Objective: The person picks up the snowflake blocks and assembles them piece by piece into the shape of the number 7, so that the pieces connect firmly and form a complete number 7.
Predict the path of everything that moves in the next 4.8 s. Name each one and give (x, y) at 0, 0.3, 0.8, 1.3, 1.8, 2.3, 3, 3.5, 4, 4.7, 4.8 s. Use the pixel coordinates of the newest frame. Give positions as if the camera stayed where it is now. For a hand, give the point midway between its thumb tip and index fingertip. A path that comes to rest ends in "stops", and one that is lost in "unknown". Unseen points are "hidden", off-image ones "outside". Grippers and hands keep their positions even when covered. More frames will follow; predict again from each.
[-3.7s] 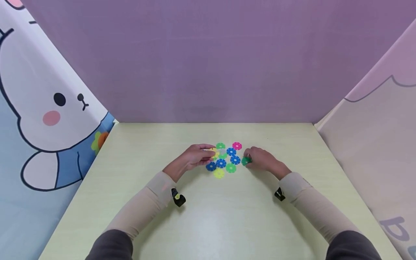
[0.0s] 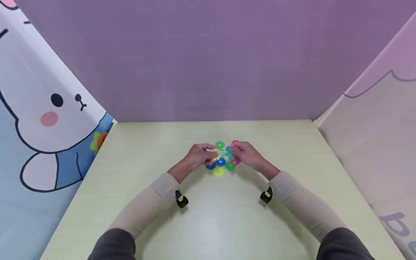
dark green snowflake block: (230, 153) (230, 153) (230, 154) (230, 153) (230, 153) (225, 152) (224, 152) (219, 153) (216, 153) stops
left hand: (217, 152) (217, 152) (218, 153) (219, 152) (220, 152) (227, 153) (225, 153) (219, 154) (214, 154) stops
right hand: (228, 151) (227, 152) (228, 151) (228, 151) (228, 151) (226, 152) (226, 150) (231, 148) (234, 156) stops

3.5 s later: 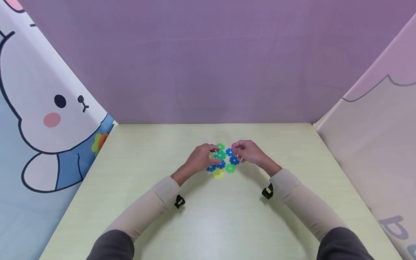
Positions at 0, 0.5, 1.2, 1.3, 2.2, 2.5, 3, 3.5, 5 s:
blue snowflake block: (234, 160) (234, 160) (235, 160) (235, 159) (227, 154) (226, 154) (224, 154) (223, 153) (220, 153)
right hand: (231, 150) (234, 159) (236, 160) (236, 159) (227, 157) (226, 157) (223, 157) (223, 157) (227, 153)

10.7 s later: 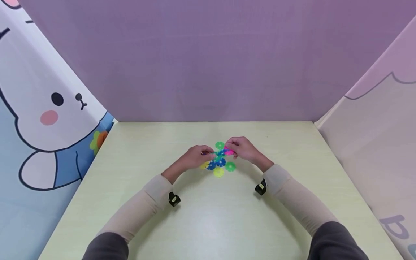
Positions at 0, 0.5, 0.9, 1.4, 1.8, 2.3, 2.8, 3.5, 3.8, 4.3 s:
yellow-tipped snowflake block assembly: (204, 165) (202, 172) (206, 177) (206, 177) (207, 178) (208, 180) (209, 179) stops
dark green snowflake block: (216, 157) (215, 161) (214, 163) stops
pink snowflake block: (229, 152) (225, 153) (223, 154) (216, 151) (212, 151) stops
blue snowflake block: (230, 151) (230, 151) (230, 151) (230, 151) (230, 151) (230, 150) (231, 150) (228, 148) (224, 149) (221, 150)

